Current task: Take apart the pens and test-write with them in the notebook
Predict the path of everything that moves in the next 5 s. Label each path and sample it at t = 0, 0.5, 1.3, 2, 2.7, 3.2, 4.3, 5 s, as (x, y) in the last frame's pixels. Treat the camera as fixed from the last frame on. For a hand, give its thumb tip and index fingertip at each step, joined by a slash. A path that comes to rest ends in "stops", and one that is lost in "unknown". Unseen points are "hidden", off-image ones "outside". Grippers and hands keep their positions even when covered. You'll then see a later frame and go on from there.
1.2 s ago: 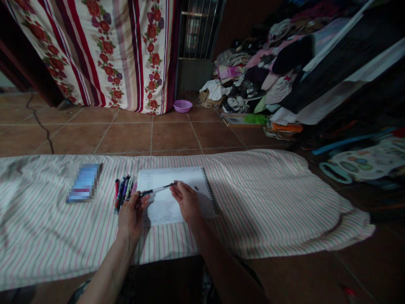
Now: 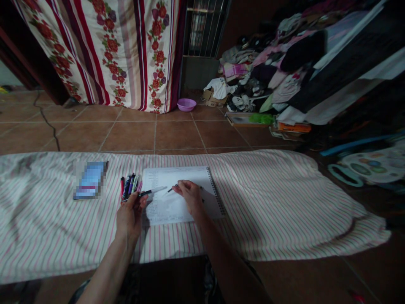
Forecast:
clear and black pen barrel: (145, 193) (144, 193) (141, 194) (145, 195) (144, 196) (144, 193) (155, 193) (160, 196)
thin ink refill: (171, 189) (167, 181) (166, 182) (167, 187) stops
left hand: (138, 195)/(139, 193) (137, 195)/(138, 193) (139, 192)/(136, 191) (142, 193)/(141, 192) (139, 194)/(139, 192) (138, 195)/(139, 192) (150, 197)/(149, 195) (167, 201)/(165, 198)
right hand: (178, 181)/(178, 185) (176, 188)/(170, 182) (171, 187)/(162, 181) (173, 196)/(163, 190) (170, 194)/(163, 190) (170, 190)/(165, 187) (163, 196)/(161, 192) (165, 196)/(161, 194)

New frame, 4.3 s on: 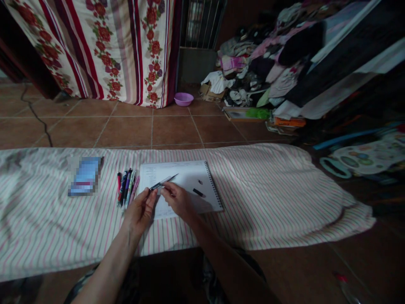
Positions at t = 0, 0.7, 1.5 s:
left hand: (148, 192)/(148, 189) (166, 195)/(164, 192) (154, 192)/(152, 193)
right hand: (162, 190)/(159, 186) (164, 190)/(160, 188) (173, 183)/(167, 178)

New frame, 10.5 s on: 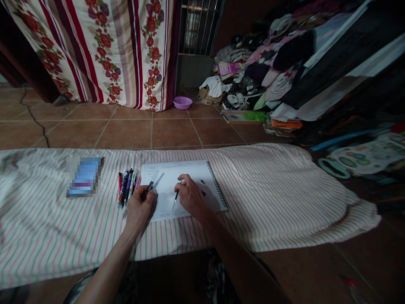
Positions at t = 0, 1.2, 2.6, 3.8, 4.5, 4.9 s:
clear and black pen barrel: (150, 187) (152, 187) (152, 187) (152, 186) (158, 188) (165, 191)
thin ink refill: (177, 195) (180, 195) (177, 196) (177, 195) (188, 174) (193, 170)
left hand: (152, 192)/(152, 189) (154, 191)/(154, 189) (155, 191)/(155, 190) (155, 192)/(155, 189) (160, 193)/(160, 191) (167, 197)/(165, 193)
right hand: (182, 189)/(175, 192) (180, 190)/(184, 191) (176, 193)/(179, 201) (177, 195)/(177, 203) (190, 170)/(190, 176) (198, 165)/(196, 169)

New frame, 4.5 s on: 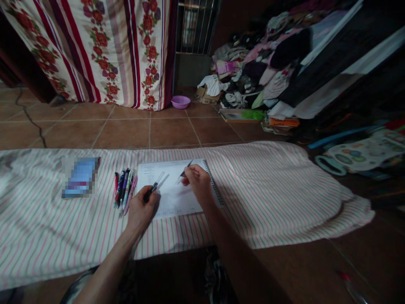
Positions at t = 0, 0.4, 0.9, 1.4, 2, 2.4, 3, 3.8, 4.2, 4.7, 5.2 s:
clear and black pen barrel: (154, 187) (162, 190) stops
thin ink refill: (184, 172) (189, 168) (186, 169) (185, 170) (176, 176) (167, 183) stops
black pen grip sleeve: (198, 191) (198, 191) (198, 191) (198, 191) (198, 191) (198, 191) (198, 191) (198, 191) (198, 191) (199, 189) (196, 179)
left hand: (156, 192)/(156, 190) (163, 196)/(162, 192) (163, 196)/(163, 192) (165, 196)/(164, 192) (166, 195)/(165, 191) (166, 193)/(167, 190) stops
right hand: (186, 169)/(186, 174) (193, 163)/(192, 168) (190, 165)/(189, 169) (189, 166)/(188, 170) (180, 173)/(179, 177) (175, 178)/(173, 176) (180, 179)/(177, 174) (207, 178)/(203, 176) (202, 181)/(200, 180) (195, 193)/(195, 190) (192, 180)/(190, 179)

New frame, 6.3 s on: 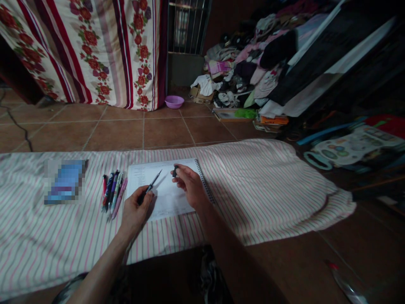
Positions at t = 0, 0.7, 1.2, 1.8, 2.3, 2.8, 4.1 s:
black pen grip sleeve: (175, 171) (172, 174) (165, 181) (161, 181) (167, 176) (174, 171) (175, 172)
right hand: (177, 169)/(175, 166) (175, 169)/(174, 169) (166, 175)/(166, 175) (161, 182)/(161, 178) (169, 174)/(169, 171) (179, 168)/(178, 167) (179, 169)/(178, 168)

